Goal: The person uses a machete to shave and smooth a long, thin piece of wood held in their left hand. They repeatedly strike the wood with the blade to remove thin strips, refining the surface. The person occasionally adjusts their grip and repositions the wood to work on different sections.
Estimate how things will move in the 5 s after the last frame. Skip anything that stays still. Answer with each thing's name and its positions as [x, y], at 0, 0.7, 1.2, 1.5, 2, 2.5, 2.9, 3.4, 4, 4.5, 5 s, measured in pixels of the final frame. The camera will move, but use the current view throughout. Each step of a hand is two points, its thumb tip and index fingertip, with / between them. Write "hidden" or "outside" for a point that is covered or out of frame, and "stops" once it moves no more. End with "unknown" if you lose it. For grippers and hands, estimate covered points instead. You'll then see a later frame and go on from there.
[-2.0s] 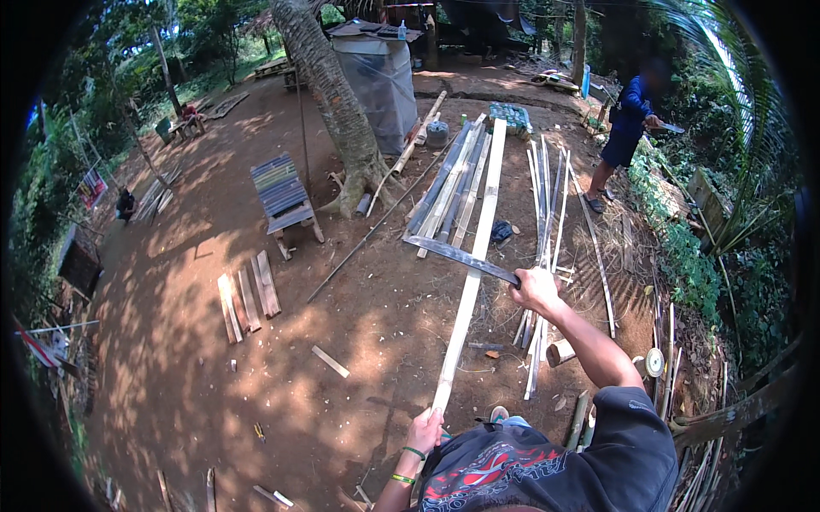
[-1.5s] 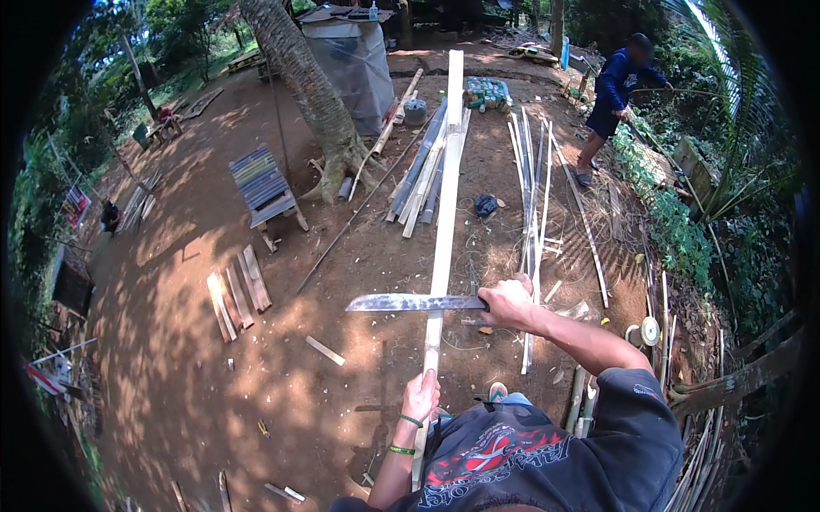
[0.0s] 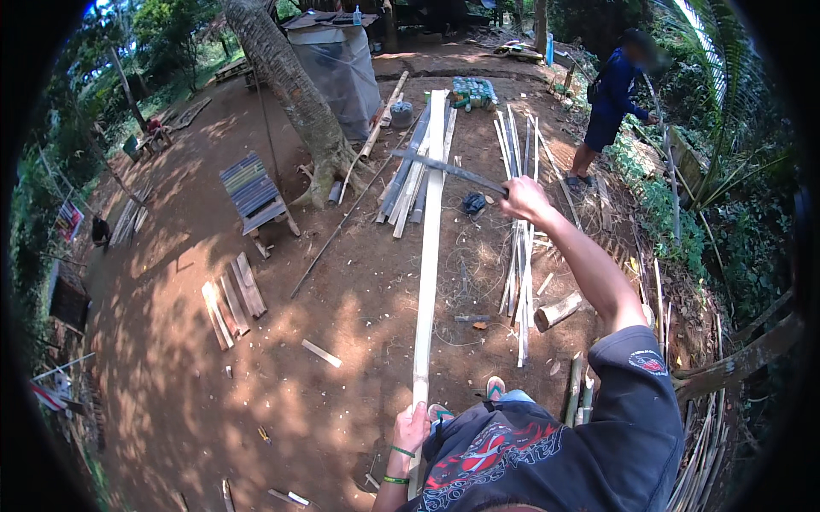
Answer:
machete: [457, 173] [403, 339] [397, 327] [402, 242] [400, 259] [431, 215] [500, 130] [446, 183] [472, 50] [442, 40] [372, 240]
long pale bamboo strip: [429, 269] [424, 263] [400, 272] [397, 280] [413, 281] [418, 279] [428, 279] [414, 250] [435, 183] [412, 187] [391, 196]
left hand: [422, 401]/[426, 418] [415, 347]/[419, 367] [402, 347]/[417, 371] [400, 357]/[414, 382] [408, 376]/[415, 403] [401, 389]/[408, 413] [392, 418]/[395, 442] [388, 346]/[390, 373] [360, 371]/[379, 384] [392, 364]/[383, 365] [378, 308]/[372, 319]
right hand: [505, 200]/[509, 199] [457, 332]/[463, 323] [453, 321]/[458, 316] [461, 262]/[465, 257] [461, 263]/[468, 259] [482, 231]/[488, 225] [527, 165]/[532, 164] [439, 241]/[444, 256] [445, 101]/[453, 109] [429, 59]/[435, 70] [423, 240]/[425, 234]

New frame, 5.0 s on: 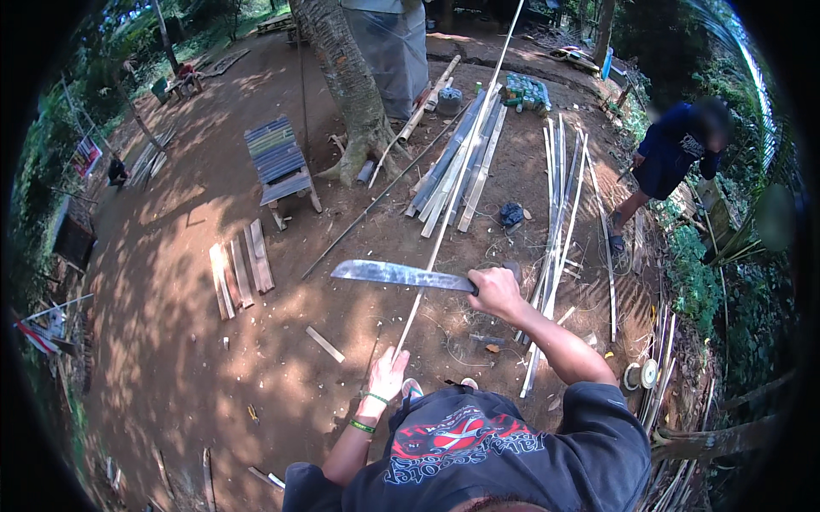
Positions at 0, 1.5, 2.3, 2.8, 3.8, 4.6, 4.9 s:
machete: [415, 276] [399, 301] [404, 282] [437, 197] [457, 140] [429, 221] [422, 226]
long pale bamboo strip: [445, 224] [403, 230] [406, 235] [406, 240] [417, 246] [422, 252] [427, 262]
left hand: [408, 353]/[397, 360] [376, 414]/[377, 431] [381, 411]/[378, 431] [380, 415]/[379, 431] [381, 433]/[376, 451] [385, 396]/[387, 419] [387, 392]/[390, 418]
right hand: [474, 290]/[478, 284] [454, 297]/[459, 292] [462, 277]/[468, 270] [486, 222]/[492, 219] [496, 178]/[500, 176] [478, 257]/[483, 256] [444, 274]/[450, 276]

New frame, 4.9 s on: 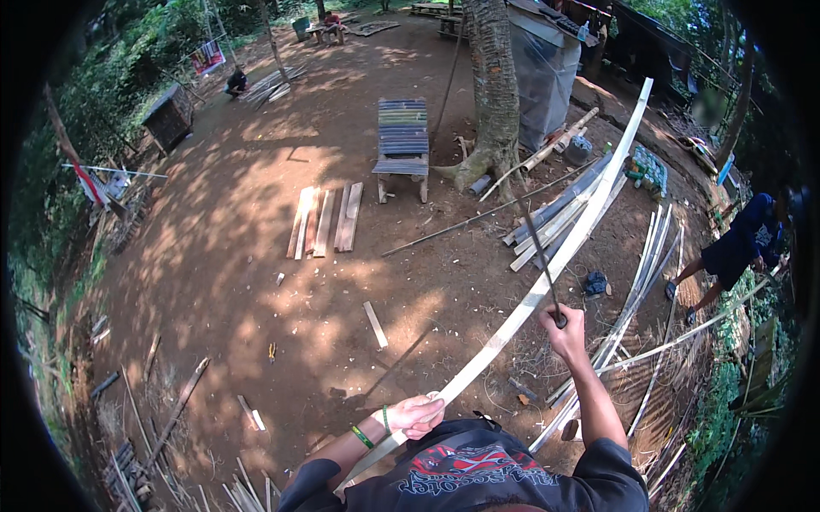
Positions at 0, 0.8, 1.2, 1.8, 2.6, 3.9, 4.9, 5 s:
machete: [542, 262] [563, 245] [498, 311] [525, 308] [558, 267] [540, 254] [614, 218] [584, 240]
long pale bamboo strip: [533, 297] [517, 319] [527, 316] [537, 304] [531, 310] [511, 273] [492, 269] [488, 264]
left hand: [441, 400]/[430, 424] [479, 358]/[472, 375] [497, 349]/[491, 363] [490, 357]/[482, 372] [481, 368]/[472, 384] [431, 384]/[431, 397] [404, 397]/[408, 416] [409, 385]/[415, 405]
right hand: [543, 315]/[546, 319] [535, 299]/[539, 310] [528, 354]/[537, 360] [556, 341]/[565, 347] [580, 316]/[586, 323] [571, 295]/[578, 293] [609, 257]/[614, 263] [584, 284]/[587, 288]

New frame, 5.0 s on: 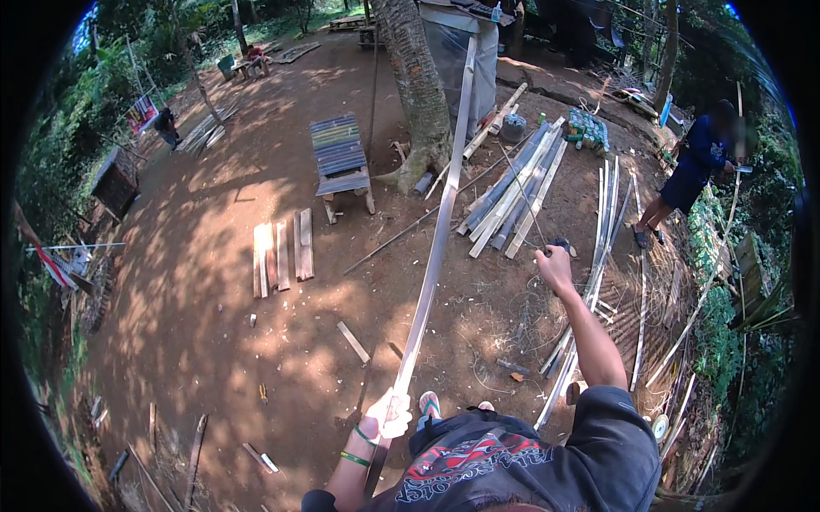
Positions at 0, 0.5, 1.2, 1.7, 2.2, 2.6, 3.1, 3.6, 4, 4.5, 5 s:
machete: [528, 210] [435, 364] [418, 363] [460, 276] [423, 324] [424, 342] [478, 239] [522, 201] [428, 327] [453, 290] [527, 206]
long pale bamboo strip: [436, 256] [434, 266] [456, 283] [464, 271] [467, 262] [468, 260] [466, 267] [462, 265] [465, 253] [479, 248] [497, 267]
left hand: [389, 388]/[400, 406] [406, 350]/[418, 372] [431, 346]/[443, 339] [434, 357]/[444, 353] [433, 351]/[447, 350] [432, 352]/[443, 349] [426, 363]/[446, 362] [412, 374]/[439, 376] [429, 357]/[437, 359] [433, 372]/[436, 379] [419, 394]/[429, 401]
right hand: [538, 252]/[543, 255] [471, 384]/[481, 384] [465, 382]/[473, 375] [494, 316]/[500, 317] [476, 347]/[484, 341] [481, 347]/[488, 340] [512, 281]/[521, 280] [544, 249]/[550, 250] [478, 351]/[484, 347] [499, 318]/[506, 315] [552, 257]/[555, 261]

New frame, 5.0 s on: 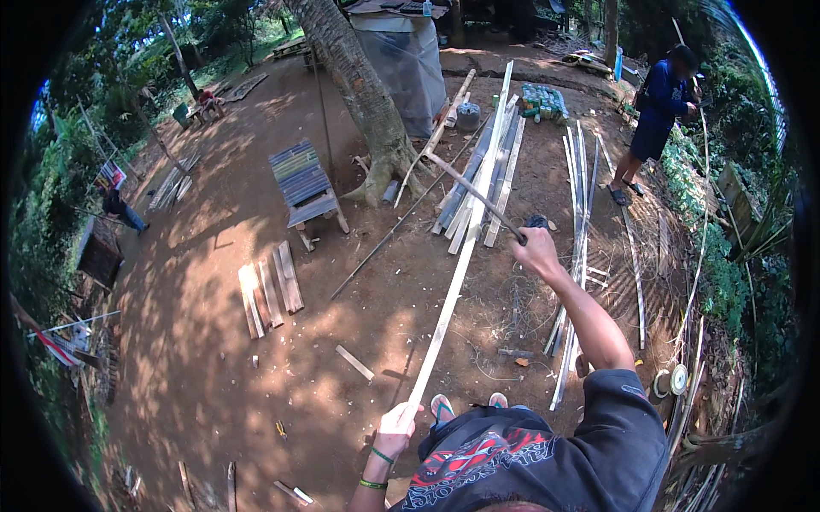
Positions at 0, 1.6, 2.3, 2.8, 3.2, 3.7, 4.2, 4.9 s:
machete: [480, 197] [465, 278] [534, 196] [482, 244] [523, 184] [550, 120] [463, 324] [466, 318]
long pale bamboo strip: [461, 266] [464, 260] [464, 276] [472, 291] [482, 282] [494, 273] [480, 319] [469, 297]
left hand: [410, 406]/[423, 410] [416, 412]/[415, 408] [412, 420]/[412, 415] [446, 379]/[440, 376] [426, 416]/[429, 410] [397, 443]/[398, 454] [445, 395]/[440, 402] [449, 391]/[441, 392]
right hand: [517, 243]/[521, 246] [518, 291]/[524, 288] [555, 240]/[560, 242] [478, 292]/[480, 301] [495, 233]/[502, 242] [534, 166]/[538, 180] [504, 346]/[511, 345] [517, 319]/[523, 315]

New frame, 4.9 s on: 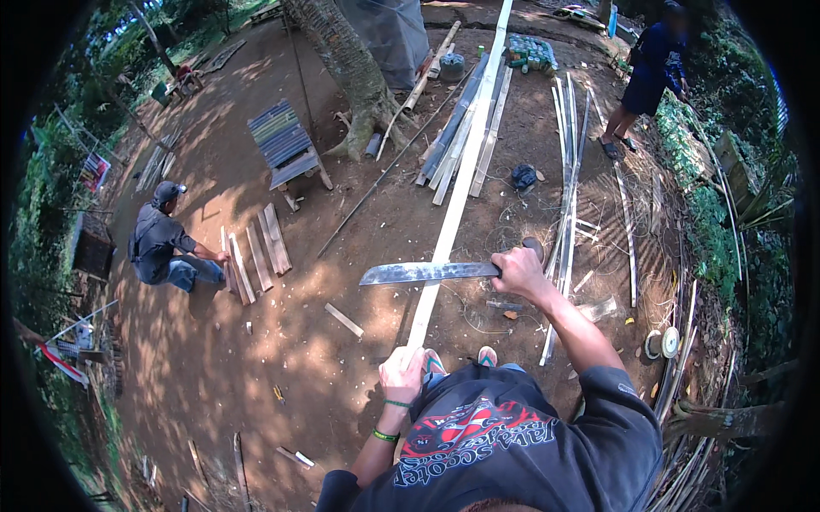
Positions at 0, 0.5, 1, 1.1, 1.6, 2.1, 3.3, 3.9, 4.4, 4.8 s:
machete: [442, 271] [508, 180] [439, 309] [483, 229] [475, 267] [435, 359] [473, 234] [459, 258] [372, 290] [310, 316]
long pale bamboo strip: [443, 250] [459, 229] [464, 266] [464, 269] [468, 271] [460, 306] [438, 293] [430, 317] [362, 371] [301, 409]
left hand: [424, 348]/[417, 349] [401, 398]/[389, 402] [417, 386]/[408, 389] [411, 397]/[401, 400] [433, 391]/[424, 396] [445, 402]/[438, 408] [416, 446]/[403, 451] [405, 462]/[391, 468] [340, 457]/[330, 463] [278, 452]/[271, 455]
right hand: [496, 273]/[503, 268] [539, 218]/[544, 218] [494, 309]/[500, 303] [524, 262]/[530, 261] [512, 304]/[517, 303] [478, 380]/[484, 379] [520, 267]/[525, 264] [504, 285]/[510, 279] [433, 314]/[429, 307] [367, 351]/[350, 338]

